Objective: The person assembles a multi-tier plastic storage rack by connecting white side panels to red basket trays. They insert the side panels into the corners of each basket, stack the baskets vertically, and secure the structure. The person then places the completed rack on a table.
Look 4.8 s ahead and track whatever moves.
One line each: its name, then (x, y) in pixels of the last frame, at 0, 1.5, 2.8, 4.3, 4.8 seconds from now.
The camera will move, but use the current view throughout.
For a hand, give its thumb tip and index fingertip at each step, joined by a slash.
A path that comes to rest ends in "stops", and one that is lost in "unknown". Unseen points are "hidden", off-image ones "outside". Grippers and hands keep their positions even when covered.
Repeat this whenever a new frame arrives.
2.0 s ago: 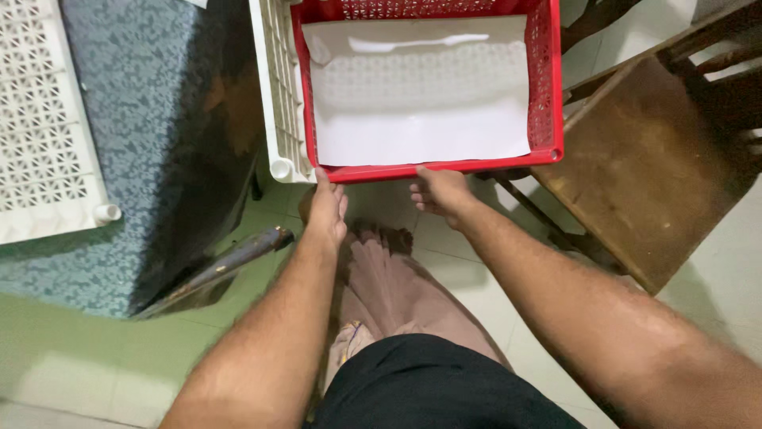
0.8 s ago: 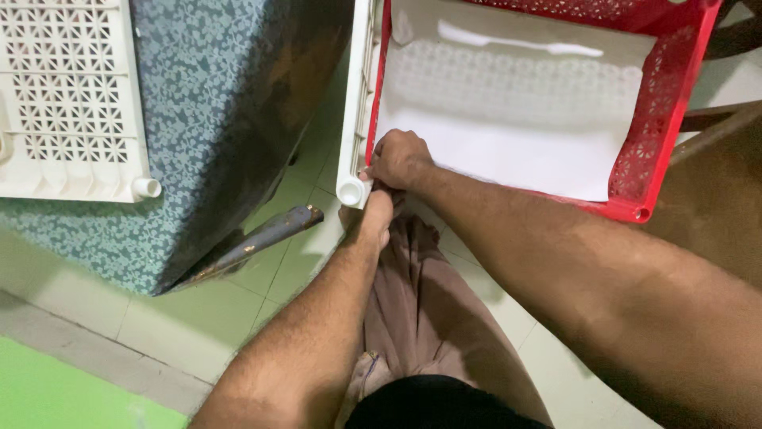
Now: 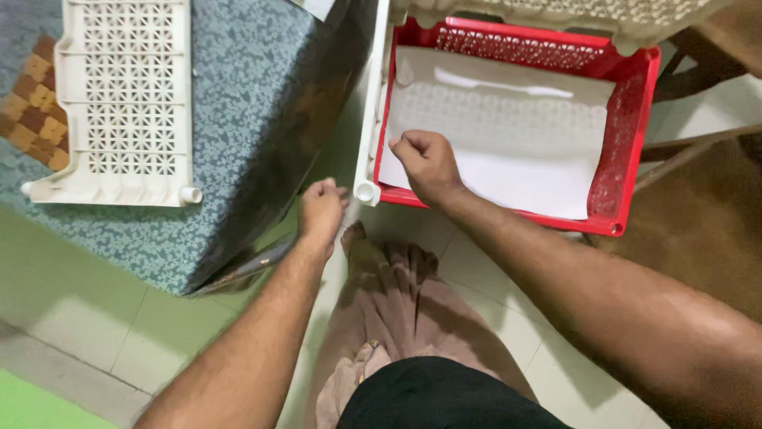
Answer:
white lattice side panel: (376, 95) (376, 50) (378, 76) (377, 92) (377, 92)
left hand: (337, 179)/(342, 178) (388, 152)/(355, 127) (355, 151)/(361, 146) (348, 221)/(321, 189) (147, 213)/(162, 217)
right hand: (391, 139)/(412, 163) (339, 125)/(367, 133) outside (293, 121)/(333, 121) (388, 110)/(416, 139)

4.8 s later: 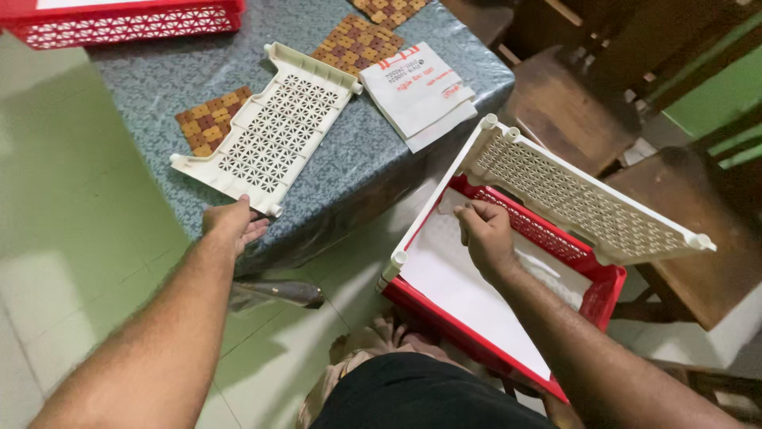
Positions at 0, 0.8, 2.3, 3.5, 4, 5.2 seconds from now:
red plastic basket tray: (506, 286) (506, 286) (506, 286) (480, 288) (499, 294) (492, 273)
white lattice side panel: (276, 131) (245, 75) (615, 417) (649, 414) (681, 394) (694, 361)
left hand: (245, 196)/(247, 204) (212, 171)/(216, 169) (510, 355)/(503, 345) (532, 409)/(519, 421) (557, 395)/(542, 396) outside/(585, 420)
right hand: (459, 209)/(470, 232) (486, 289)/(489, 316) outside (630, 427)/(627, 417) (701, 421)/(697, 405) (671, 404)/(664, 394)

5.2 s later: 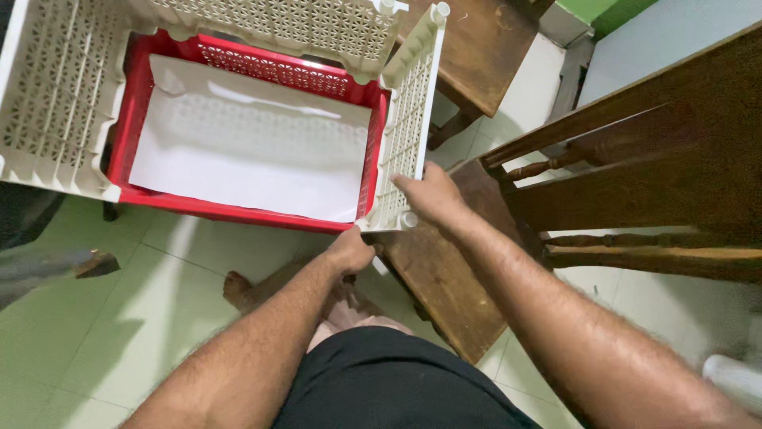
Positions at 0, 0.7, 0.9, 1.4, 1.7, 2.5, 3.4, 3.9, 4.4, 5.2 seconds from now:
red plastic basket tray: (250, 133) (238, 127) (229, 129) (248, 133) (256, 129) (253, 128) (239, 143) (272, 133) (270, 136) (270, 130)
white lattice side panel: (405, 125) (405, 126) (394, 125) (404, 131) (413, 130) (409, 129) (406, 135) (423, 115) (424, 104) (431, 96)
left hand: (379, 249)/(369, 235) (354, 223)/(358, 225) (352, 215)/(356, 219) (363, 214)/(357, 215) (369, 213)/(353, 219) (366, 215)/(350, 223) (368, 150)/(320, 166) (384, 89)/(371, 105) (378, 110)/(374, 111) (382, 109)/(379, 108)
right hand: (393, 177)/(398, 173) (397, 209)/(412, 196) (384, 210)/(402, 197) (400, 214)/(403, 208) (404, 216)/(404, 213) (401, 187)/(402, 191) (409, 108)/(426, 101) (436, 64)/(437, 67) (435, 66)/(434, 74) (441, 62)/(436, 74)

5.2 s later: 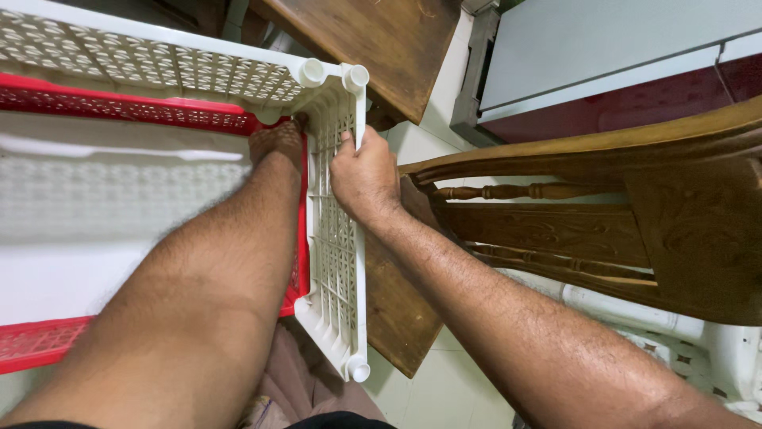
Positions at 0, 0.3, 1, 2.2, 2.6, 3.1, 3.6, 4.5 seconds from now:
red plastic basket tray: (137, 209) (139, 209) (99, 218) (205, 244) stops
white lattice side panel: (335, 220) (334, 222) (342, 229) (381, 242) stops
long white lattice back panel: (149, 57) (149, 57) (149, 57) (69, 83) (88, 74) (86, 86) (72, 80) (82, 69)
left hand: (288, 143)/(285, 140) (296, 129)/(287, 129) (295, 127)/(288, 136) (341, 101)/(339, 82) (337, 112)/(354, 79) (334, 107)/(344, 87) stops
right hand: (344, 135)/(341, 143) (345, 135)/(345, 142) (344, 131)/(345, 134) (438, 95)/(427, 123) (433, 87)/(432, 128) (424, 72)/(422, 117) (454, 48)/(443, 94) (416, 76)/(411, 125)

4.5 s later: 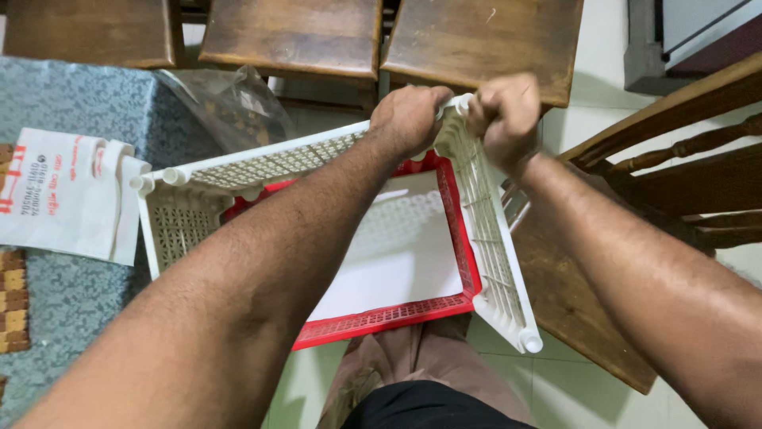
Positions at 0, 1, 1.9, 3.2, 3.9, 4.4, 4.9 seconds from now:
red plastic basket tray: (363, 250) (363, 250) (363, 250) (381, 252) (369, 256) (381, 263) (383, 257)
white lattice side panel: (488, 226) (488, 226) (529, 274) (552, 287) stops
long white lattice back panel: (292, 161) (291, 168) (423, 256) stops
left hand: (441, 122)/(445, 107) (440, 128)/(443, 105) (553, 345)/(501, 273) (496, 320)/(483, 317) (477, 303)/(473, 310) (479, 304)/(474, 308) (471, 301)/(473, 306)
right hand: (494, 84)/(500, 123) (480, 93)/(482, 139) (584, 273)/(600, 291) (584, 299)/(595, 304) (570, 312)/(586, 316) (539, 321)/(554, 325) (559, 317)/(562, 323)

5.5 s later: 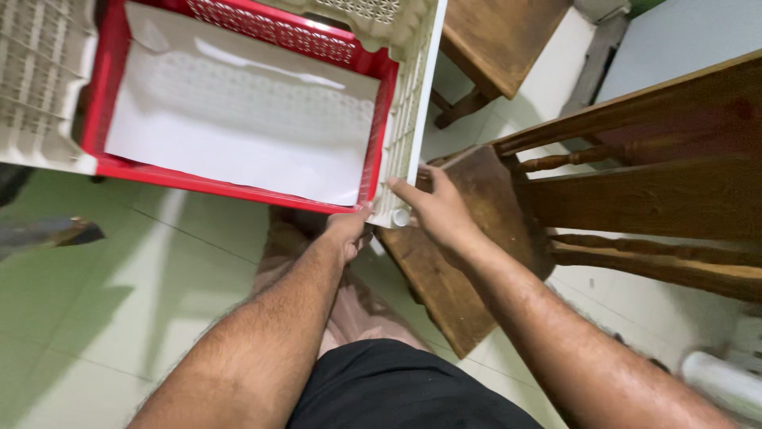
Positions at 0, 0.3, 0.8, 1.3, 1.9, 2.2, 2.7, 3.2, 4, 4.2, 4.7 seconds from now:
red plastic basket tray: (240, 105) (242, 116) (247, 118) (231, 102) (256, 94) stops
white lattice side panel: (411, 113) (419, 117) (424, 104) (418, 105) (406, 109) (416, 107) (415, 84) (415, 89) (395, 81) (399, 85) (388, 83)
white lattice side panel: (42, 83) (42, 83) (42, 83) (42, 83) (42, 83) (42, 83) (42, 83) (42, 83) outside outside outside
long white lattice back panel: (345, 14) (345, 14) (345, 14) (345, 14) outside outside outside outside outside stops
left hand: (372, 203)/(370, 212) (372, 205)/(368, 215) (380, 210)/(364, 222) (370, 210)/(361, 222) outside outside outside outside outside outside outside
right hand: (397, 183)/(410, 171) (403, 186)/(393, 190) (410, 192)/(407, 196) (412, 193)/(408, 193) (424, 22)/(437, 25) outside/(443, 9) outside outside outside outside outside

